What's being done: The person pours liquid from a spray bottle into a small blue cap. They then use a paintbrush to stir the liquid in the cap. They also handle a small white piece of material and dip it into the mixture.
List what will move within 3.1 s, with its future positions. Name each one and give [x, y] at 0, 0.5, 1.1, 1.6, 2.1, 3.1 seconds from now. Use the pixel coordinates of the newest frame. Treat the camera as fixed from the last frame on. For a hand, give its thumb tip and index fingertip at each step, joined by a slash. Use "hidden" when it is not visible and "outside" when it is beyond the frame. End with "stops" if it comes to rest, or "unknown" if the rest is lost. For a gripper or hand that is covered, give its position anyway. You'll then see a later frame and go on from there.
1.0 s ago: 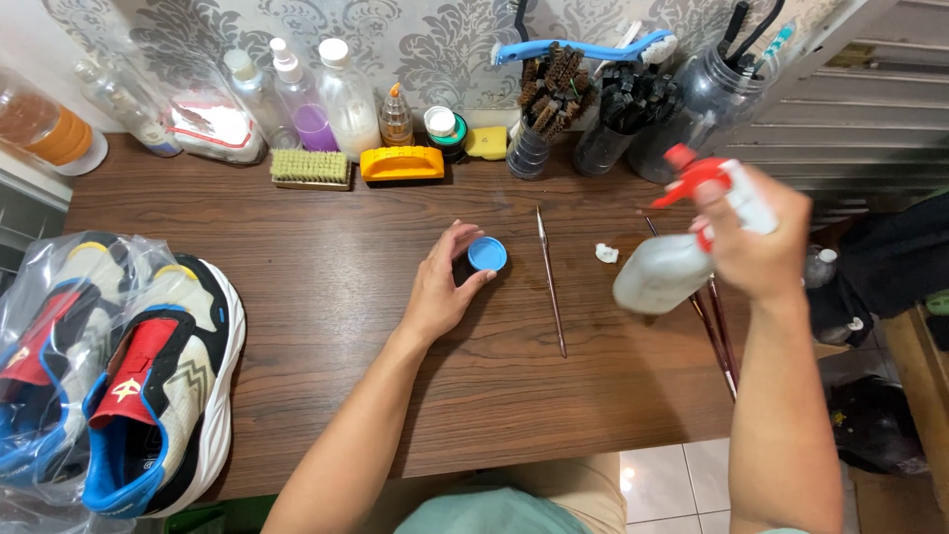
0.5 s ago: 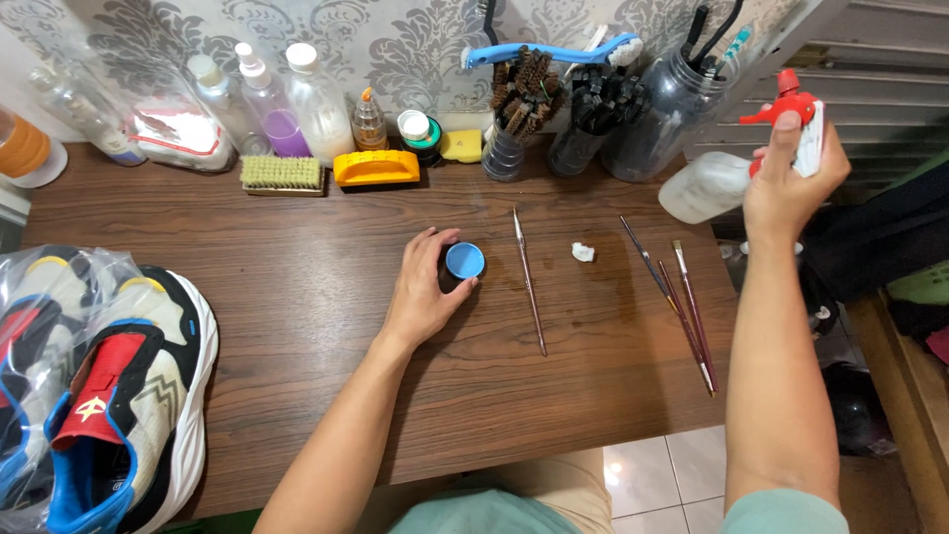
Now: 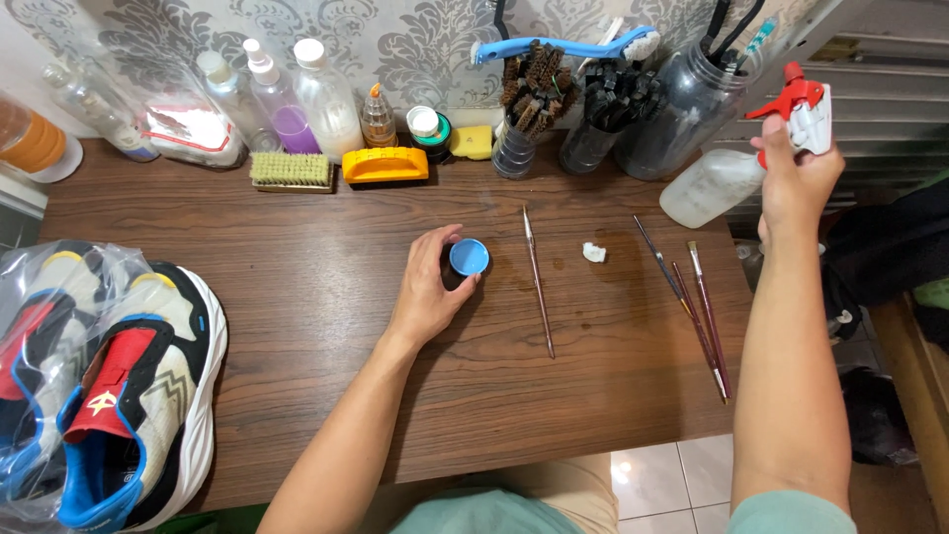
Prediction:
small white tissue wad: [595, 252] [594, 250] [498, 268] [483, 294] [581, 253] [599, 253]
right hand: [775, 115]/[784, 108] [609, 250]/[603, 239] [505, 277]/[501, 274] [496, 299]/[493, 296] [587, 262]/[585, 261] [583, 255]/[588, 233]

